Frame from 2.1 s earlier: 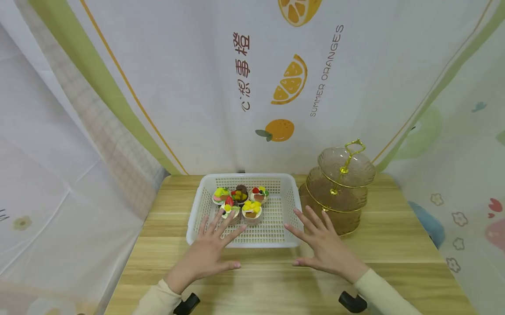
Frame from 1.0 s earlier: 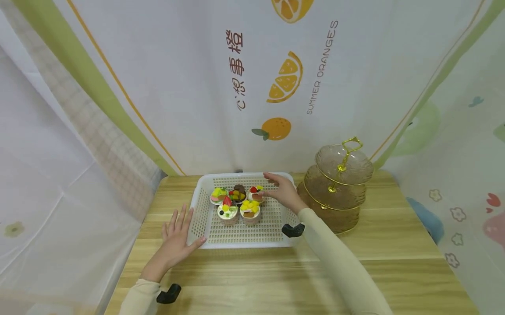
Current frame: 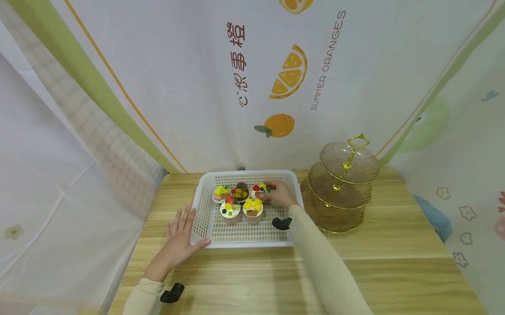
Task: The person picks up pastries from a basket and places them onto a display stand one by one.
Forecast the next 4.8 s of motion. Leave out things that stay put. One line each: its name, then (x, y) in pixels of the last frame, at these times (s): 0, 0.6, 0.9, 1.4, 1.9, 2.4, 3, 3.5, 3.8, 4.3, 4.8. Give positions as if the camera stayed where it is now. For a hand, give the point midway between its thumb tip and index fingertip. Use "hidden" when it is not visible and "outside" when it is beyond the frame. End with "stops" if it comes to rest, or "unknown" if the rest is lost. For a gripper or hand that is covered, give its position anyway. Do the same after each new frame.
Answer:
cream cupcake with strawberry and blueberry: (261, 192) (261, 192) (261, 192) (262, 192) (262, 191) (262, 182) (262, 169) (282, 167) (326, 159) (352, 160) (352, 163)
right hand: (257, 189) (257, 190) (259, 193) (259, 193) (258, 192) (258, 182) (258, 169) (282, 168) (326, 161) (354, 160) (353, 163)

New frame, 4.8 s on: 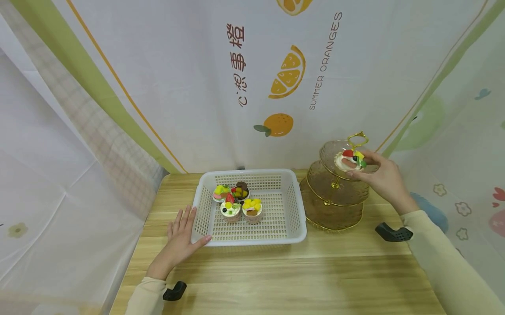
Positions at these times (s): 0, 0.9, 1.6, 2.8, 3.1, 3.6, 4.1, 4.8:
right hand: (351, 161) (353, 163) (359, 183) (254, 174) (247, 174) (243, 186) (240, 190) (240, 191)

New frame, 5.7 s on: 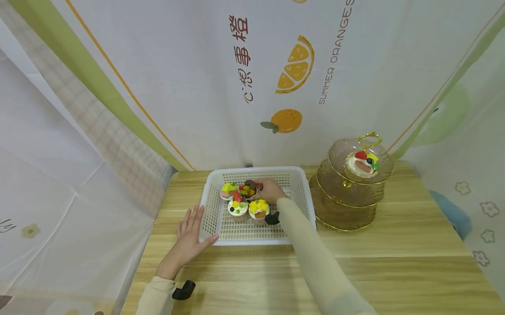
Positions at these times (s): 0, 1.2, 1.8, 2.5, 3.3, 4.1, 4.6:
chocolate cupcake with fruit: (248, 190) (255, 174) (287, 179) (333, 197) (347, 187) (338, 180) (337, 181)
right hand: (247, 191) (254, 177) (286, 181) (336, 201) (348, 192) (340, 181) (337, 186)

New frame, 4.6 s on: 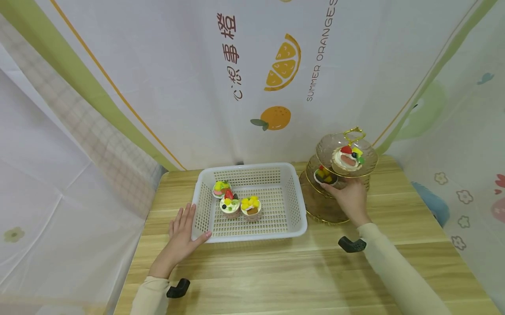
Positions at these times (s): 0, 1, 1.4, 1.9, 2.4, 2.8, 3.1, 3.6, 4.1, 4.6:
right hand: (326, 180) (336, 187) (329, 201) (289, 193) (251, 173) (234, 172) (227, 176) (222, 181) (222, 186) (222, 187)

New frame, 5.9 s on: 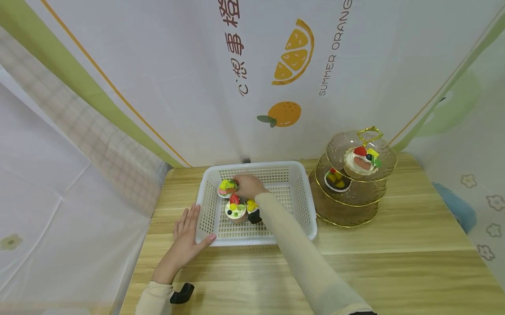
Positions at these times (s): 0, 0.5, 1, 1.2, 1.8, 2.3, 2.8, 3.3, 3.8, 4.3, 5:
cupcake with yellow, green and pink topping: (228, 187) (227, 188) (228, 178) (229, 173) (252, 175) (287, 189) (338, 204) (383, 193) (376, 186) (367, 184) (367, 183)
right hand: (226, 188) (226, 189) (226, 181) (227, 175) (250, 179) (286, 191) (340, 208) (385, 198) (377, 186) (370, 183) (368, 180)

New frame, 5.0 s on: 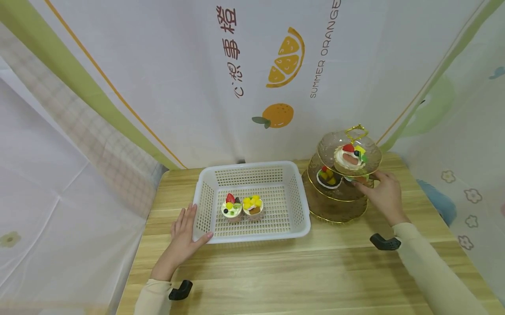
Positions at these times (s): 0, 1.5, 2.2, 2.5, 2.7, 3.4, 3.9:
right hand: (357, 177) (369, 173) (357, 201) (320, 206) (300, 201) (257, 182) (250, 201)

